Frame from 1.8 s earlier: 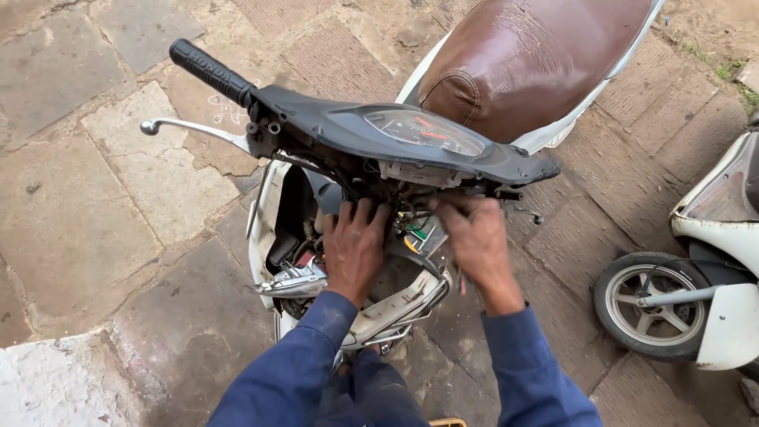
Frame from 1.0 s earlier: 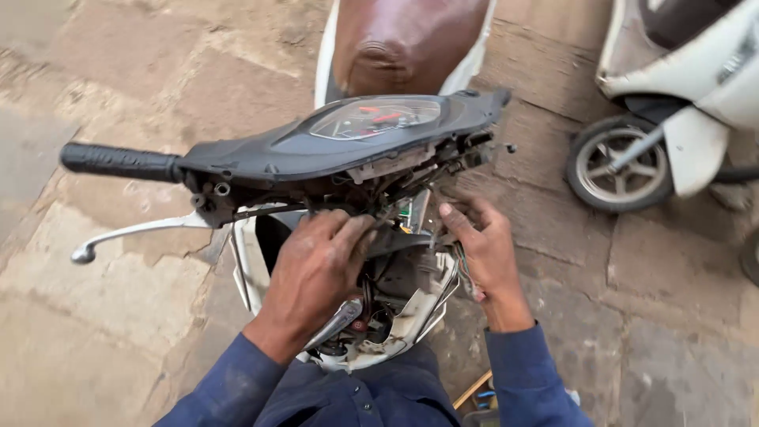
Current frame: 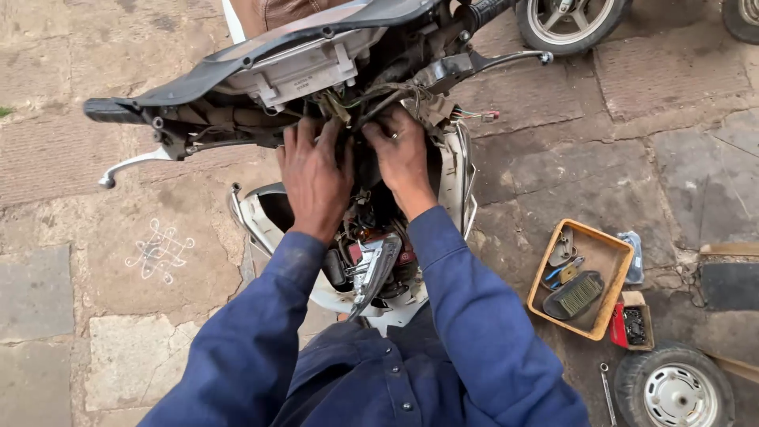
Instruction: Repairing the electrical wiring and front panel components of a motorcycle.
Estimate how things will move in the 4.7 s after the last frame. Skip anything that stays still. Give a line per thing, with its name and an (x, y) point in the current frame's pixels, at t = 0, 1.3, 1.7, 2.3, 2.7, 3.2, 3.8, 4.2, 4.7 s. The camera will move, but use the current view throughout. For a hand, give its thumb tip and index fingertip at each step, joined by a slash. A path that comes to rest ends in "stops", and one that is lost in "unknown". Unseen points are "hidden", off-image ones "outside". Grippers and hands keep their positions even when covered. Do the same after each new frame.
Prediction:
wiring harness with connectors: (433, 110) (402, 130) (359, 120) (378, 136) (363, 129) (403, 189) (444, 214) (432, 172) (387, 141)
left hand: (352, 142)/(338, 119) (350, 143)/(345, 128) (329, 138)/(307, 111) (349, 137)/(344, 130) (353, 138)/(341, 119) (339, 107)/(335, 92) (337, 179)/(326, 171) (339, 161)/(331, 157) (362, 166)/(349, 146)
right hand: (364, 127)/(369, 117) (370, 159)/(370, 154) (375, 138)/(387, 150) (387, 168)/(401, 159) (372, 137)/(379, 127) (400, 220)/(414, 221) (461, 210)/(465, 227) (401, 173)/(403, 164) (379, 143)/(399, 133)

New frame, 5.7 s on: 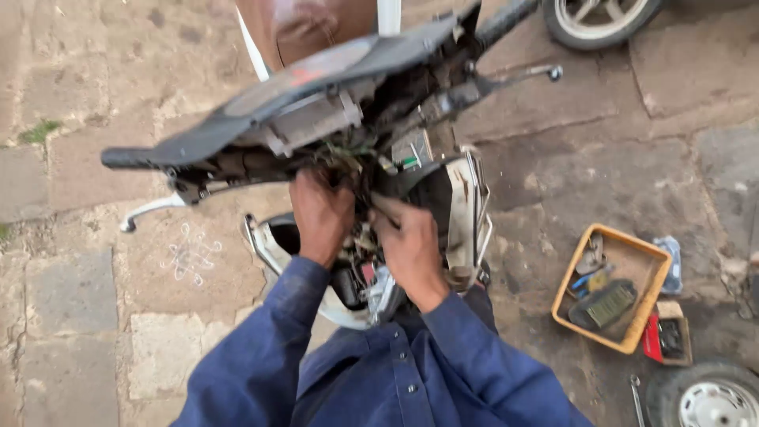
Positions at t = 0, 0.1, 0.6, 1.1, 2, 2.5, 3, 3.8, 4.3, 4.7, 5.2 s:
wiring harness with connectors: (368, 208) (370, 227) (406, 215) (393, 206) (415, 231) (384, 244) stops
left hand: (348, 174)/(343, 170) (354, 168)/(345, 165) (358, 181)/(350, 169) (355, 160)/(359, 155) (360, 170)/(357, 160) (320, 221)/(315, 202) (350, 250)/(352, 232) (372, 230)/(367, 229) (364, 233)/(359, 238) (376, 244)/(370, 228) (359, 249)/(354, 237)
right hand: (374, 204)/(375, 187) (371, 210)/(368, 194) (382, 170)/(382, 155) (375, 166)/(381, 155) (414, 224)/(401, 223) (391, 207)/(392, 194) (398, 204)/(403, 194) (399, 223)/(395, 209) (397, 212)/(408, 199) (376, 220)/(393, 207) (404, 201)/(413, 195)

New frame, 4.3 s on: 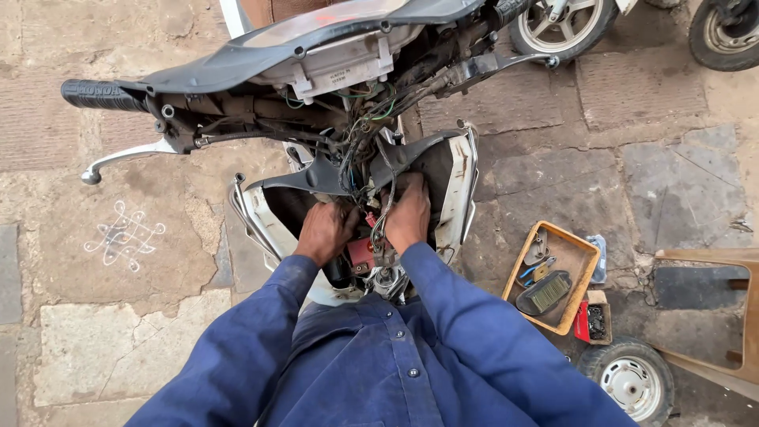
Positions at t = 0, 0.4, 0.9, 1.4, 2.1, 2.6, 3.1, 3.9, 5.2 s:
wiring harness with connectors: (382, 219) (382, 219) (382, 219) (382, 219) (382, 219) (373, 194) (384, 211) (413, 251) (416, 235)
orange bulb with wired socket: hidden hidden (355, 250) (355, 250) (355, 250) hidden hidden (347, 226) (218, 188)
left hand: (359, 209)/(351, 215) (366, 222)/(359, 208) (357, 223)/(346, 213) (360, 223)/(357, 216) (339, 206)/(343, 200) (332, 152)/(335, 169) (342, 199)/(350, 220) (366, 216)/(377, 226) (248, 183)/(246, 176)
right hand: (390, 192)/(401, 180) (369, 197)/(385, 187) (394, 183)/(404, 177) (375, 207)/(375, 200) (375, 197)/(377, 181) (368, 186)/(375, 195) (383, 200)/(387, 196) (396, 277)/(403, 260) (417, 258)/(425, 236)

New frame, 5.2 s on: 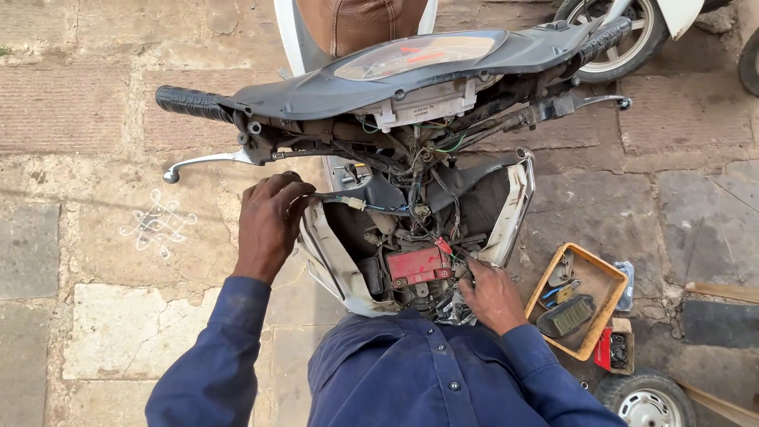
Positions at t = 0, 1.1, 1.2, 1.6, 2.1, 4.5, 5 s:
scooter handlebar with speedometer: (415, 85) (415, 85) (415, 85) (414, 89) (412, 88) (398, 78) (398, 78)
wiring harness with connectors: (465, 259) (482, 255) (448, 245) (448, 245) (448, 245) hidden hidden
orange bulb with wired socket: (285, 199) (300, 263) (311, 267) (407, 281) stops
left hand: (311, 196)/(309, 188) (336, 256)/(311, 225) (339, 260)/(314, 231) (288, 271)/(271, 258) (222, 280)/(217, 275) unknown
right hand: (462, 281)/(470, 258) (469, 240)/(486, 229) (560, 157)/(570, 159) (504, 35)/(532, 23) outside (528, 164)/(526, 163) (416, 209)/(413, 204)

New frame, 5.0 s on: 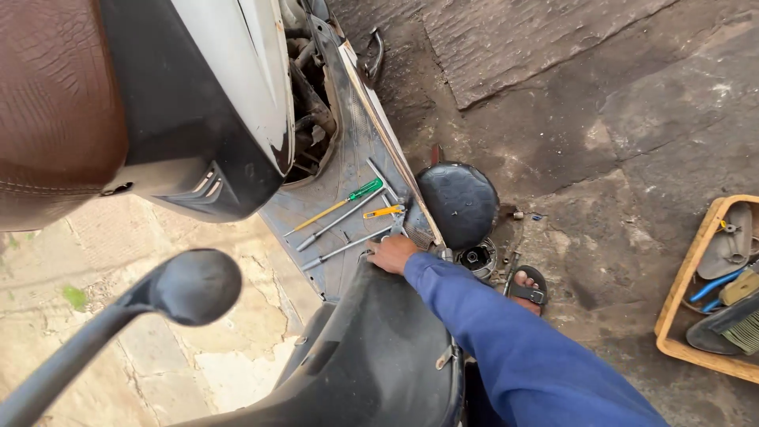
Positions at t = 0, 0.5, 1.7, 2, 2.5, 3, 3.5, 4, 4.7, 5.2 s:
small black switch: (377, 243) (476, 284) outside outside outside outside outside outside outside outside
right hand: (373, 256)/(373, 242) (456, 287)/(460, 268) outside outside outside outside outside outside outside outside

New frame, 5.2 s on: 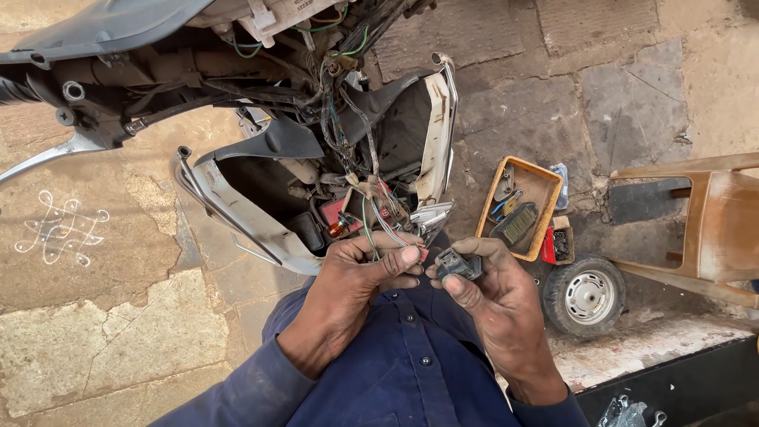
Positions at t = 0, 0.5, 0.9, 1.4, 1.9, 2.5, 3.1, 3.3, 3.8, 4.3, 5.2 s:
wiring harness with connectors: (389, 225) (392, 222) (392, 220) (395, 221) (394, 219) (397, 219) (392, 219) (407, 218) (386, 222) (390, 216) (385, 219)
small black switch: (457, 266) (449, 262) (442, 263) (445, 263) (458, 262) (450, 249) (434, 244) (449, 249) (427, 260) stops
left hand: (411, 251)/(420, 245) (416, 249)/(421, 248) (416, 250)/(427, 245) (422, 251)/(431, 248) (420, 247)/(430, 245) (417, 256)/(427, 239) (405, 265)/(400, 262) (424, 257)/(427, 241) (404, 268)/(415, 245) (408, 261)/(416, 244) (403, 269)/(415, 240)
right hand: (451, 278)/(454, 250) (440, 276)/(448, 249) (442, 272)/(446, 245) (446, 273)/(452, 249) (449, 277)/(462, 249) (443, 260)/(458, 239) (435, 248)/(438, 230) (452, 250)/(449, 231) (433, 262)/(431, 244) (429, 258)/(429, 243) (426, 266)/(432, 242)

